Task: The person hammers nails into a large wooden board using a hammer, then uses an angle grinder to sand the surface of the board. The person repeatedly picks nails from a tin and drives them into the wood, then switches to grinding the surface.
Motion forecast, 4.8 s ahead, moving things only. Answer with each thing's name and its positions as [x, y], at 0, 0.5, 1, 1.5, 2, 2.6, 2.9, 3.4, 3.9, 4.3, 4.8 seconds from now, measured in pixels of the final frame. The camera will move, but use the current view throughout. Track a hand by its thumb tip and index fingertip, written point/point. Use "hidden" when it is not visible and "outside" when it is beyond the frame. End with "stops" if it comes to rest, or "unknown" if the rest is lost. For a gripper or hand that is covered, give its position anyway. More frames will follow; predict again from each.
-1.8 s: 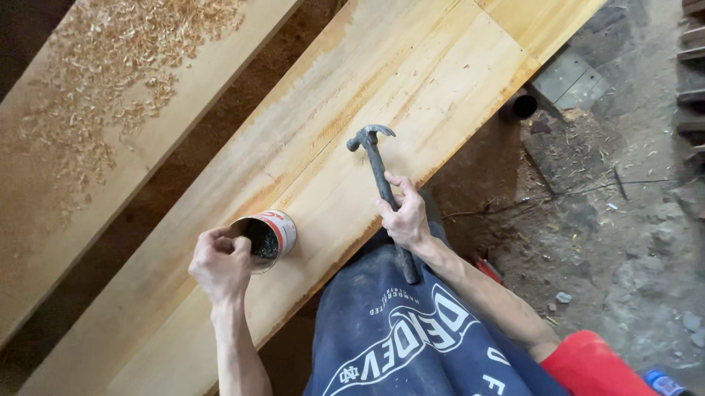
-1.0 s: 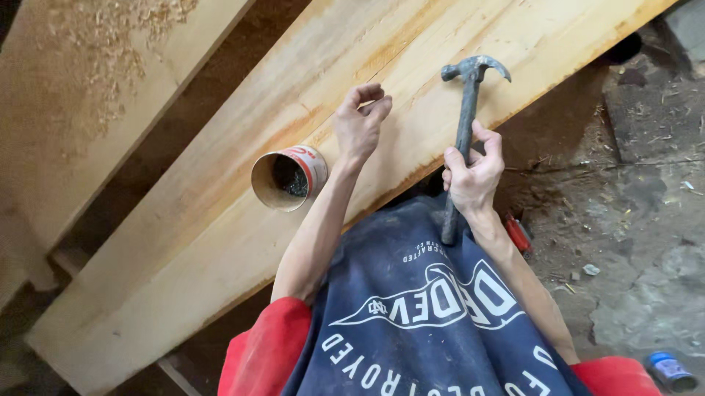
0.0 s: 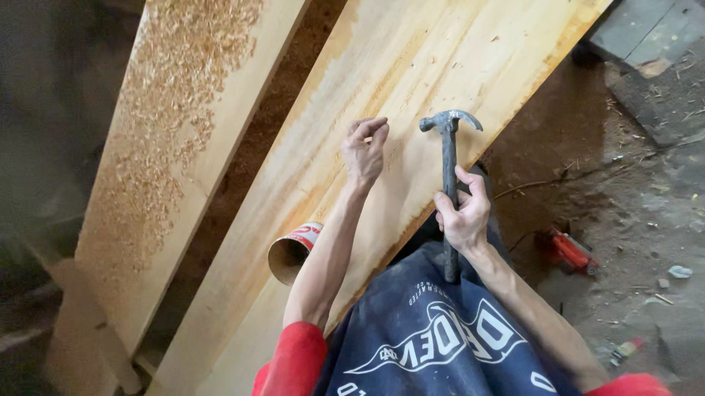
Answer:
claw hammer: [449, 181] [500, 132] [485, 97] [464, 74] [456, 69] [449, 80] [465, 70] [447, 81] [400, 88] [299, 143] [195, 213]
red and white nail tin: [293, 253] [293, 253] [293, 253] [293, 253] [293, 253] [293, 253] [293, 253] [293, 253] [293, 253] [293, 253] [252, 271]
small nail: [383, 119] [414, 68] [450, 8] [448, 13] hidden hidden hidden hidden hidden hidden hidden
left hand: [384, 126]/[383, 120] [431, 24]/[427, 19] [444, 12]/[441, 6] [445, 16]/[447, 7] [417, 48]/[410, 26] [400, 57]/[399, 42] [400, 53]/[400, 38] [400, 58]/[400, 43] [351, 92]/[346, 85] [319, 272]/[314, 278] [364, 327]/[357, 338]
right hand: [437, 194]/[456, 168] [481, 150]/[510, 126] [466, 117]/[495, 90] [451, 88]/[473, 64] [445, 77]/[470, 59] [433, 92]/[458, 71] [444, 86]/[469, 69] [438, 89]/[455, 68] [392, 109]/[405, 79] [299, 163]/[295, 134] [173, 254]/[194, 237]

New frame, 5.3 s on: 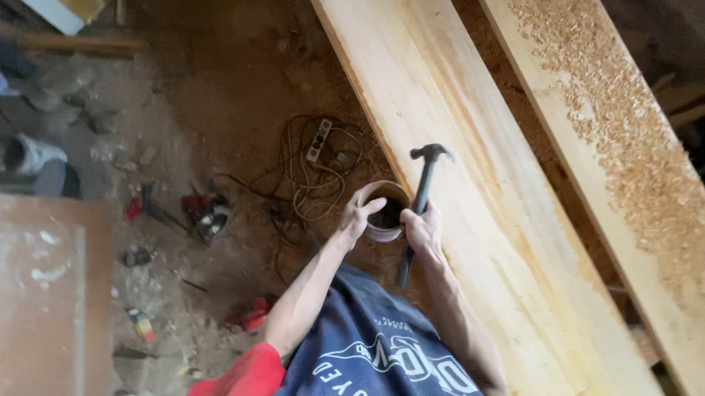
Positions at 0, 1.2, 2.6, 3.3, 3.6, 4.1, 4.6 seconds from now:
claw hammer: [420, 204] outside [313, 115] [305, 200] [315, 212] [329, 217] hidden
red and white nail tin: [384, 210] [235, 52] [324, 118] [313, 190] [327, 209] [339, 220] [338, 231]
grey and red angle grinder: [281, 217] [281, 217] [281, 217] [281, 217] [281, 217] [281, 217] [391, 240]
left hand: [381, 202]/[382, 185] [209, 21]/[203, 15] [317, 110]/[329, 109] [312, 187]/[322, 193] [325, 206]/[331, 209] [349, 214]/[353, 216] [358, 218]/[355, 217]
right hand: [405, 212]/[411, 203] outside [307, 113]/[311, 119] [304, 195]/[304, 199] [318, 208]/[317, 210] [334, 217]/[331, 215] [341, 225]/[341, 228]

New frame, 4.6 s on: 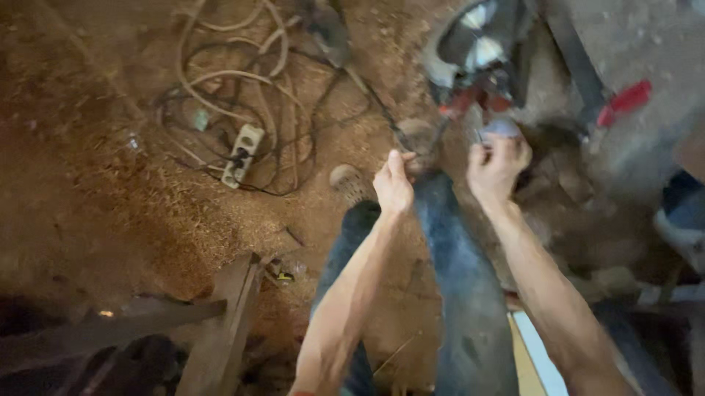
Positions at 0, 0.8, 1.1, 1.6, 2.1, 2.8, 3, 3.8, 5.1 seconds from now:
grey and red angle grinder: [327, 33] [339, 122] [339, 304] outside outside outside outside outside outside
left hand: [396, 153]/[413, 157] [310, 229]/[323, 218] outside outside outside outside outside outside outside
right hand: [477, 147]/[487, 137] [343, 161]/[354, 172] outside/[401, 395] outside outside outside outside outside outside

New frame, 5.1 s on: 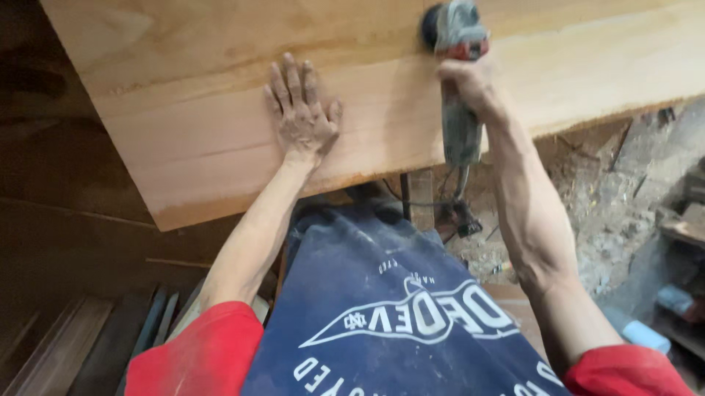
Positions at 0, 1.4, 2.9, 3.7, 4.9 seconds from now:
grey and red angle grinder: [462, 72] [463, 80] outside [448, 49] [288, 119]
left hand: [339, 105]/[305, 61] [371, 95]/[344, 39] [381, 94]/[354, 38] [383, 82]/[353, 22] [277, 54]/[287, 54]
right hand: [437, 79]/[442, 70] [443, 78]/[454, 66] outside [430, 33]/[444, 16] [257, 103]/[273, 88]

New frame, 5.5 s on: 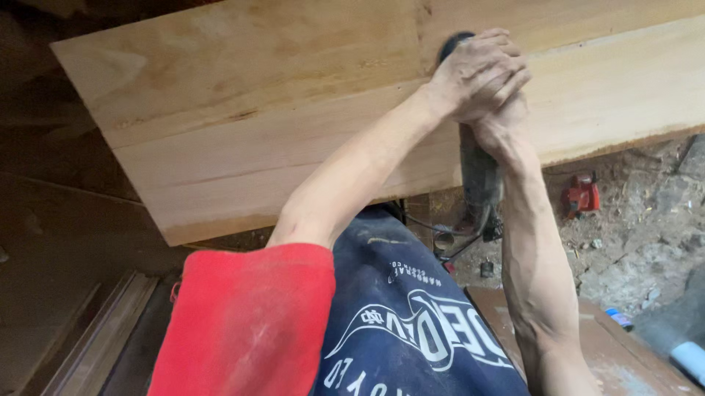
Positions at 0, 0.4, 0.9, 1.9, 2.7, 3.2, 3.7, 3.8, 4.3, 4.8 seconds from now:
grey and red angle grinder: [480, 121] [340, 101] [218, 82] [426, 63] [394, 61] [485, 62] [352, 121] [368, 107] [459, 119] [456, 119]
left hand: [511, 81]/[521, 70] [344, 45]/[342, 42] [198, 14]/[211, 14] outside outside outside [346, 53]/[354, 45] [334, 50]/[334, 25] [361, 81]/[343, 25] [365, 82]/[344, 25]
right hand: [464, 91]/[476, 77] [300, 80]/[324, 52] [166, 55]/[202, 29] [405, 30]/[424, 16] [365, 23]/[395, 2] [460, 35]/[486, 14] [329, 101]/[361, 84] [350, 112]/[379, 94] [437, 110]/[460, 101] [432, 106]/[450, 100]

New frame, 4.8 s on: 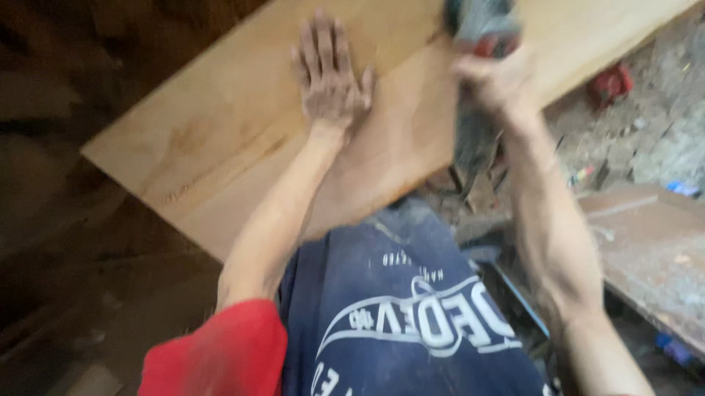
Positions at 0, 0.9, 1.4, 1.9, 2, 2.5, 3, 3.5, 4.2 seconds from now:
grey and red angle grinder: [481, 72] [452, 50] [452, 22] [449, 8] outside outside outside [473, 15] [411, 110]
left hand: [371, 69]/[333, 22] [374, 75]/[335, 23] [375, 69]/[335, 16] [374, 76]/[336, 23] [373, 79]/[337, 29] [375, 75]/[337, 23] [373, 75]/[334, 25] [373, 75]/[335, 25] [340, 86]/[329, 54]
right hand: [452, 68]/[468, 53] [428, 41]/[453, 5] [433, 14]/outside outside outside outside outside [438, 17]/outside [387, 129]/[399, 98]

